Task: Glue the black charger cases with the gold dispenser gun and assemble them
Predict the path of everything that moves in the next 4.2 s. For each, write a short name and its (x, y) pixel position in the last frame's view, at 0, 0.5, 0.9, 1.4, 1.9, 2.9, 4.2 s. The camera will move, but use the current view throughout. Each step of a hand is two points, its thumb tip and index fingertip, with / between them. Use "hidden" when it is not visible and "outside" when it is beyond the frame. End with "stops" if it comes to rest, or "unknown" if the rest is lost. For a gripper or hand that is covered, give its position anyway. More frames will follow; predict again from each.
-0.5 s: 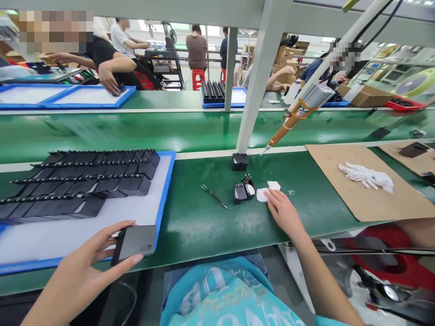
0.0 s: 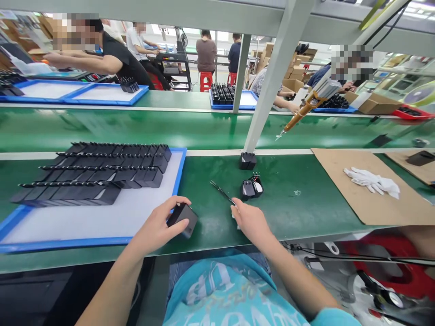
gold dispenser gun: (307, 109) (307, 109) (307, 109) (307, 109) (307, 109) (315, 129) hidden
black charger case: (183, 219) (162, 231) (137, 243) (141, 243) (162, 225) (198, 196) (201, 207)
black tweezers: (223, 193) (201, 167) stops
white tissue: (235, 214) (214, 213) (197, 212) (228, 195) (223, 209) (283, 202) (283, 202)
left hand: (186, 217)/(189, 206) (166, 229)/(168, 215) (140, 237)/(143, 223) (144, 241)/(145, 225) (168, 224)/(168, 211) (205, 193)/(205, 187) (203, 208)/(200, 197)
right hand: (235, 208)/(234, 204) (206, 176)/(208, 169) (202, 220)/(197, 211) (232, 204)/(224, 197) (221, 223)/(209, 216) (290, 148)/(298, 132) (267, 172)/(263, 155)

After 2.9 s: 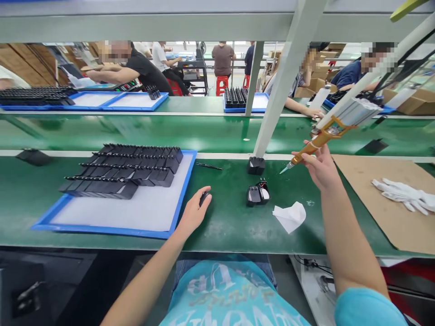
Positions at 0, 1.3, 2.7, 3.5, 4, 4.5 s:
gold dispenser gun: (324, 136) (278, 163) (273, 159) (287, 158) stops
black charger case: (203, 198) (202, 206) (201, 213) (210, 214) (216, 211) (217, 209)
left hand: (210, 195)/(211, 189) (207, 210)/(206, 199) (212, 219)/(208, 208) (221, 220)/(216, 207) (229, 216)/(224, 204) (226, 216)/(222, 206)
right hand: (301, 154)/(311, 137) (268, 181)/(266, 162) (258, 181)/(253, 164) (262, 183)/(256, 166) (254, 183)/(250, 165) (279, 187)/(258, 162)

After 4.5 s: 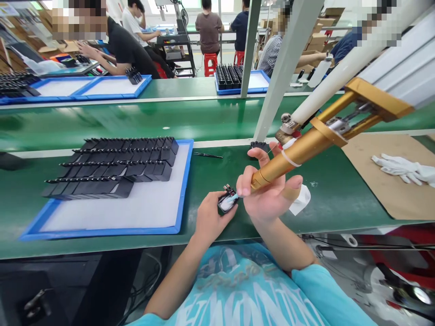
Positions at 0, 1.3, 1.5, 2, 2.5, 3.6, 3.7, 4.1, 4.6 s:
gold dispenser gun: (322, 135) (329, 144) (329, 143) (329, 144) (325, 146) (317, 149) (316, 148) (329, 148) (327, 143)
black charger case: (227, 202) (228, 205) (218, 202) (204, 209) (191, 207) (132, 186) stops
black charger case: hidden (287, 124) (287, 124) (287, 124) (287, 124) (287, 124) (241, 107) (227, 153) (211, 208)
left hand: (233, 205)/(227, 196) (229, 203)/(230, 197) (213, 193)/(215, 188) (194, 197)/(199, 191) (191, 200)/(192, 189) (227, 135)/(219, 119) (233, 132)/(223, 119) (226, 176)/(224, 154) (214, 205)/(217, 196)
right hand: (302, 173)/(272, 146) (313, 169)/(293, 153) (314, 169)/(295, 152) (316, 168)/(295, 148) (316, 167)/(295, 148) (301, 171)/(289, 156) (300, 170)/(290, 154) (304, 172)/(294, 157) (300, 168)/(292, 152)

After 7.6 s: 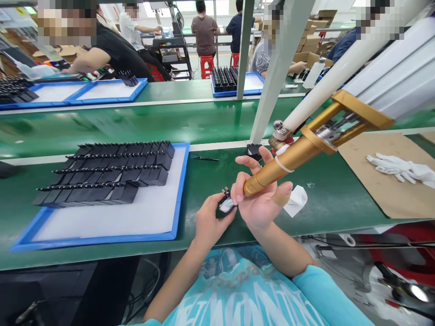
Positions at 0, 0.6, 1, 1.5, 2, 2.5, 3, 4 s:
gold dispenser gun: (307, 146) (313, 146) (314, 145) (320, 147) (317, 146) (314, 147) (313, 148) (298, 111)
black charger case: (226, 205) (213, 203) (216, 207) (216, 207) (216, 206) (206, 214) (201, 218) (222, 210)
left hand: (231, 208)/(226, 196) (217, 200)/(220, 188) (222, 205)/(223, 198) (220, 200)/(226, 199) (223, 205)/(220, 197) (198, 199)/(207, 195) (191, 209)/(199, 201) (228, 216)/(221, 199)
right hand: (293, 181)/(261, 151) (298, 172)/(272, 152) (296, 172)/(273, 153) (301, 176)/(276, 156) (298, 174)/(277, 154) (297, 171)/(281, 153) (295, 169)/(280, 153) (262, 193)/(264, 177)

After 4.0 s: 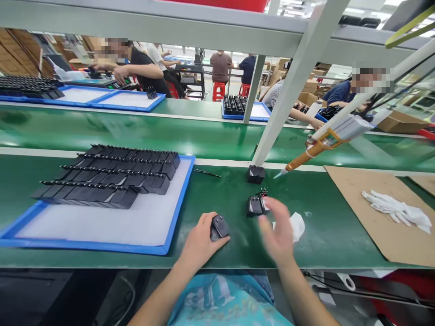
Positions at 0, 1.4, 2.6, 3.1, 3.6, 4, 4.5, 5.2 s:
black charger case: (219, 228) (221, 229) (219, 229) (214, 235) (163, 209) (140, 198) (137, 196) (137, 197)
black charger case: (161, 152) (161, 152) (161, 152) (161, 152) (161, 152) (161, 152) (161, 152) (179, 171)
left hand: (224, 235)/(219, 216) (215, 225)/(221, 216) (222, 235)/(211, 215) (213, 236)/(203, 218) (164, 216)/(146, 190) (140, 207)/(133, 186) (136, 201)/(132, 183) (130, 203)/(111, 186)
right hand: (262, 215)/(265, 199) (221, 236)/(217, 218) (224, 215)/(215, 223) (203, 232)/(200, 231) (155, 218)/(163, 195) (136, 202)/(130, 193) (169, 139)/(173, 131) (194, 171)/(189, 158)

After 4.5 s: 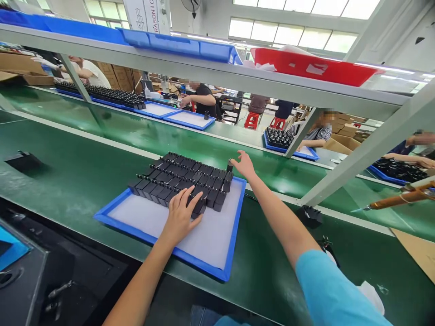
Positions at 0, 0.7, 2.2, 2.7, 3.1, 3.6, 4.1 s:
gold dispenser gun: (410, 196) (410, 196) (410, 196) (414, 208) outside outside outside
black charger case: (230, 168) (257, 196) (270, 267) (273, 266) (266, 262) (281, 271) (285, 278)
left hand: (198, 210)/(201, 193) (200, 212)/(195, 193) (284, 286)/(277, 245) (272, 262)/(273, 256) (276, 270)/(269, 254) (291, 280)/(289, 260) (298, 288)/(298, 266)
right hand: (232, 160)/(234, 154) (264, 198)/(257, 184) (329, 280)/(319, 260) (379, 217)/(401, 202) (388, 230)/(395, 218) (429, 285)/(394, 252) (422, 275)/(390, 262)

